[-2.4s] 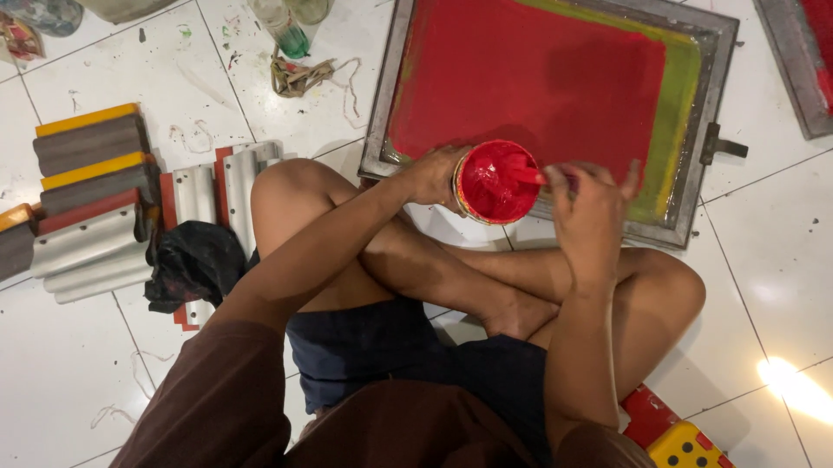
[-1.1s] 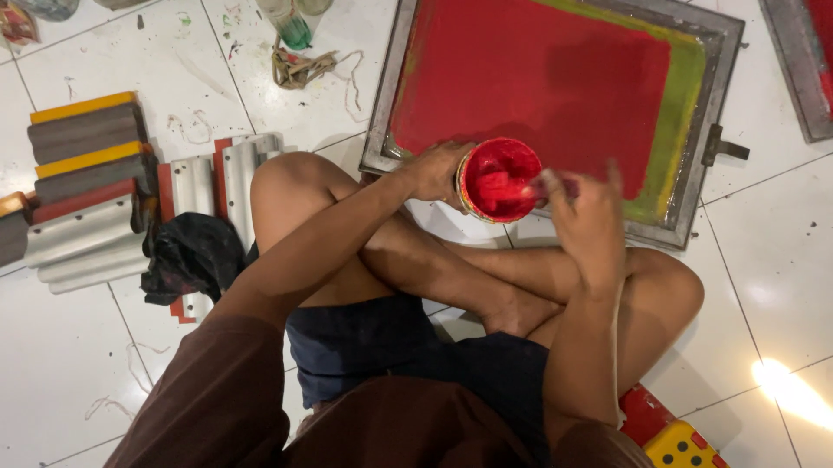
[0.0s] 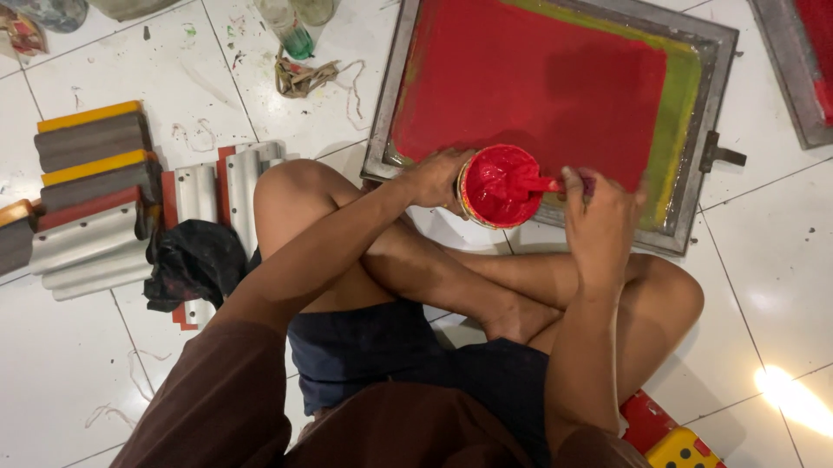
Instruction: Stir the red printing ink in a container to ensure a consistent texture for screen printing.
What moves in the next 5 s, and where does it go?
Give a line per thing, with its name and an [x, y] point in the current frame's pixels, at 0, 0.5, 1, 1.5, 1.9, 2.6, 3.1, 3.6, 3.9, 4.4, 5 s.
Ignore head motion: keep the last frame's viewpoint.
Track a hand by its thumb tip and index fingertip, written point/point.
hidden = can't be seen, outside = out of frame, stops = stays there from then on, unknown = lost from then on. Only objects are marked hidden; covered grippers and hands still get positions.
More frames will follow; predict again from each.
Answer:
ink-covered stirring spatula: [544, 185] [542, 184] [546, 185] [536, 190] [541, 191] [524, 202] [530, 203] [539, 204] [524, 199] [522, 199] [543, 204]
right hand: [570, 167]/[564, 184] [558, 169]/[568, 178] [557, 171]/[566, 172] [547, 177]/[550, 182] [556, 175]/[565, 178] [536, 182]/[537, 188] [550, 179]/[552, 183] [561, 178]/[559, 185] [530, 187]/[529, 186] [537, 183]/[541, 184] [560, 181]/[569, 186]

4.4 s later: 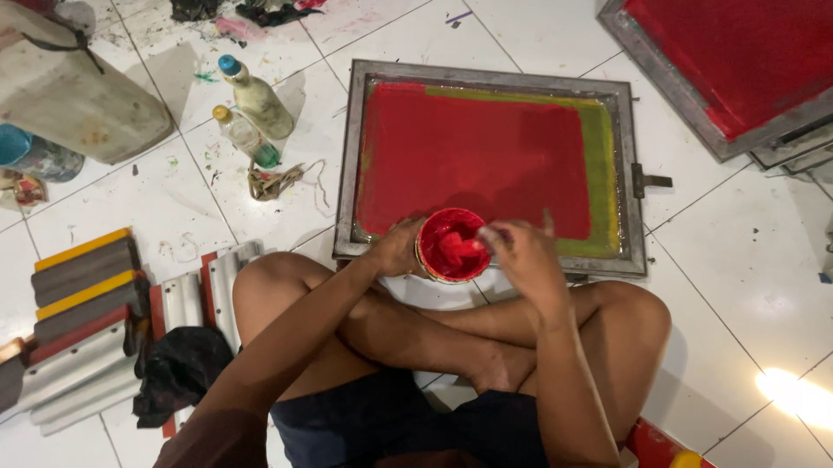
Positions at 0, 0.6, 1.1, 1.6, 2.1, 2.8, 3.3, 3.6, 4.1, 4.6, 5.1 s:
ink-covered stirring spatula: [472, 246] [492, 247] [491, 239] [481, 238] [477, 238] [488, 253] [494, 252] [474, 243] [484, 259] [482, 270] [484, 271]
right hand: [480, 230]/[488, 230] [499, 225]/[512, 228] [495, 225]/[508, 226] [482, 232]/[490, 230] [478, 234]/[488, 232] [494, 227]/[506, 232] [502, 225]/[511, 231] [478, 234]/[481, 234] [496, 267]/[491, 250] [486, 273]/[485, 266] [491, 266]/[500, 267]

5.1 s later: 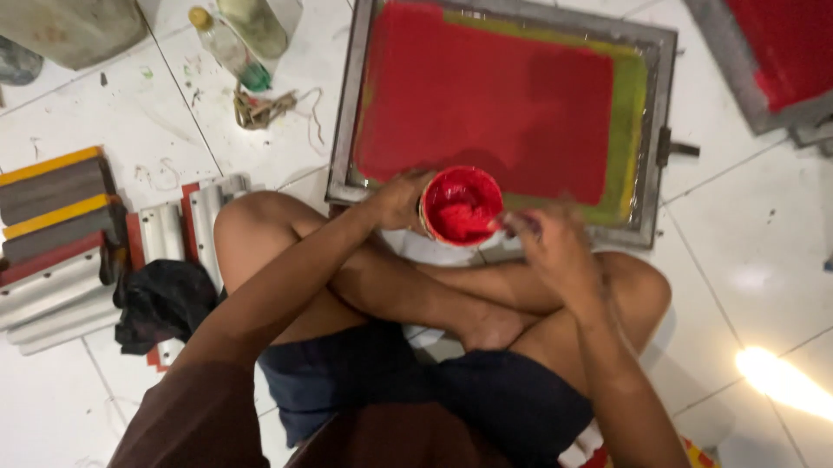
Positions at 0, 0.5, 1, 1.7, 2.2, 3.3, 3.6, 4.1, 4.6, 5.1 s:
tub of red ink: [461, 205] [459, 204] [460, 200] [460, 198] [472, 191] [472, 191] [472, 191] [472, 191] [471, 194] [466, 202]
ink-covered stirring spatula: [492, 222] [491, 222] [482, 220] [490, 205] [492, 208] [497, 199] [495, 195] [500, 195] [512, 192] [495, 207]
left hand: [437, 240]/[445, 186] [434, 234]/[444, 185] [434, 234]/[445, 185] [434, 237]/[443, 180] [351, 123]/[314, 112] [334, 115]/[319, 127] [338, 114]/[321, 124] [435, 226]/[446, 166] [435, 224]/[457, 174] [439, 232]/[454, 176]
right hand: [502, 218]/[510, 219] [497, 212]/[506, 209] [491, 222]/[485, 210] [499, 207]/[503, 200] [499, 208]/[499, 204] [499, 202]/[500, 198] [499, 200]/[497, 196] [505, 202]/[509, 191] [524, 190]/[528, 186] [500, 202]/[504, 194]

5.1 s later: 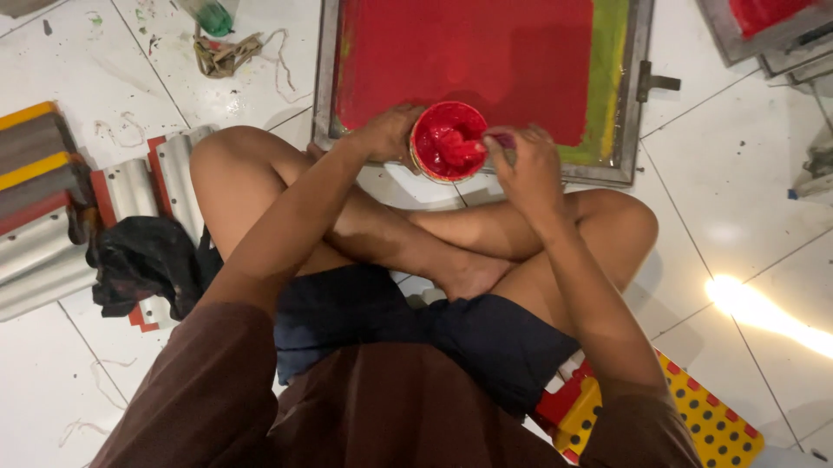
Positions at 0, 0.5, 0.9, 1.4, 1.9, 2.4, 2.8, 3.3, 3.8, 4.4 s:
tub of red ink: [449, 140] [446, 146] [441, 144] [434, 138] [425, 135] stops
ink-covered stirring spatula: [479, 144] [469, 147] [468, 147] [454, 143] [439, 145] [454, 147] [448, 149] [463, 138] [442, 149] [456, 144]
left hand: [423, 178]/[436, 119] [409, 188]/[423, 134] [408, 174]/[421, 111] [408, 176]/[432, 121] [404, 176]/[425, 119] [400, 177]/[420, 127] stops
right hand: [484, 138]/[488, 131] [475, 147]/[474, 141] [480, 140]/[479, 138] [460, 141]/[455, 140] [446, 144]/[443, 139] [465, 136]/[469, 133] [462, 138]/[463, 135] [468, 136]/[472, 134] [445, 144]/[444, 140] [462, 139]/[467, 136]

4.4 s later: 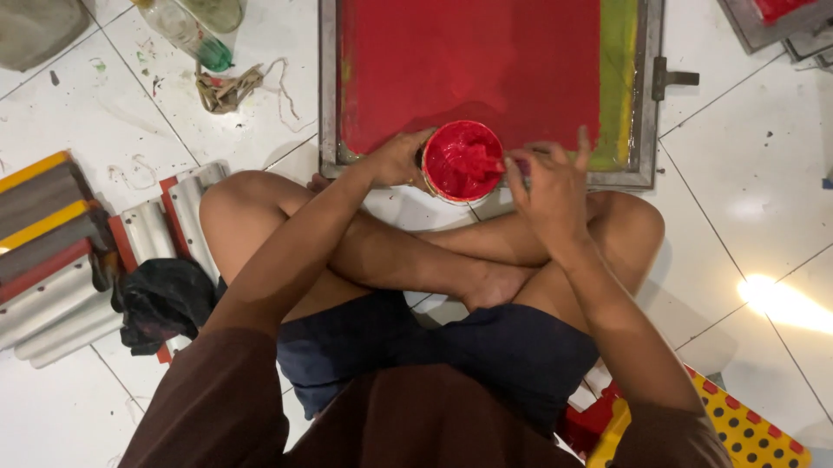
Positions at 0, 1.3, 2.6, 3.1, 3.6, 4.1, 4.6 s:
tub of red ink: [462, 161] [459, 156] [448, 118] [388, 94] [389, 109] stops
ink-covered stirring spatula: [498, 165] [468, 147] [493, 134] [431, 136] [427, 109] [420, 92] [418, 134]
left hand: [438, 200]/[449, 149] [434, 195]/[449, 131] [429, 162]/[427, 93] [302, 79]/[368, 64] [321, 73]/[372, 74] [322, 81]/[364, 68] [319, 77]/[366, 66]
right hand: [506, 160]/[509, 155] [471, 138]/[474, 140] [494, 131]/[500, 135] [443, 150]/[446, 149] [495, 138]/[488, 145] [474, 118]/[467, 119] [447, 133]/[448, 156]

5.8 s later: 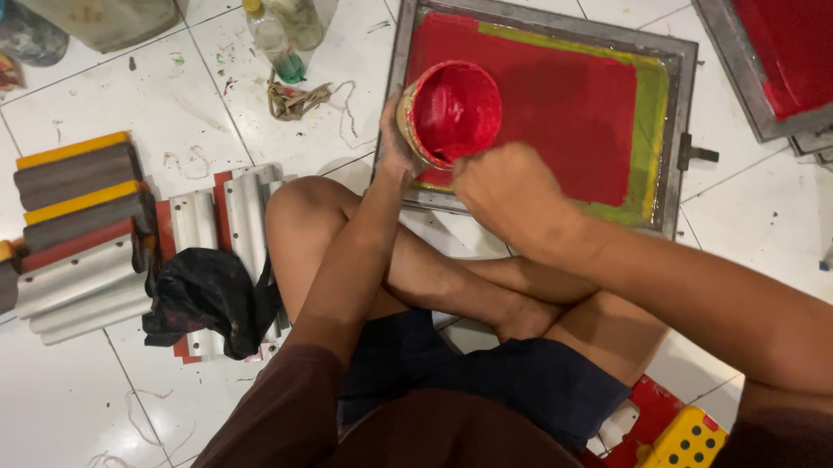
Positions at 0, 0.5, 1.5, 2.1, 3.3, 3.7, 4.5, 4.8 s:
tub of red ink: [450, 114] [460, 121] [455, 115] [467, 106] [475, 132] [468, 123] [471, 119] [474, 132]
ink-covered stirring spatula: [452, 159] [499, 126] [485, 141] [482, 135] [507, 182] [528, 94] [501, 147] [515, 153]
left hand: [402, 89]/[430, 86] [405, 91]/[439, 82] [418, 96]/[441, 86] [426, 98]/[465, 91] [422, 90]/[460, 88] [411, 82]/[457, 77] [421, 83]/[459, 81] [427, 90]/[459, 85]
right hand: [486, 173]/[480, 193] [541, 164]/[545, 150] [527, 155]/[517, 153] [542, 154]/[530, 156] [532, 188]/[527, 208] [600, 134]/[610, 106] [568, 171]/[552, 156] [548, 177]/[557, 178]

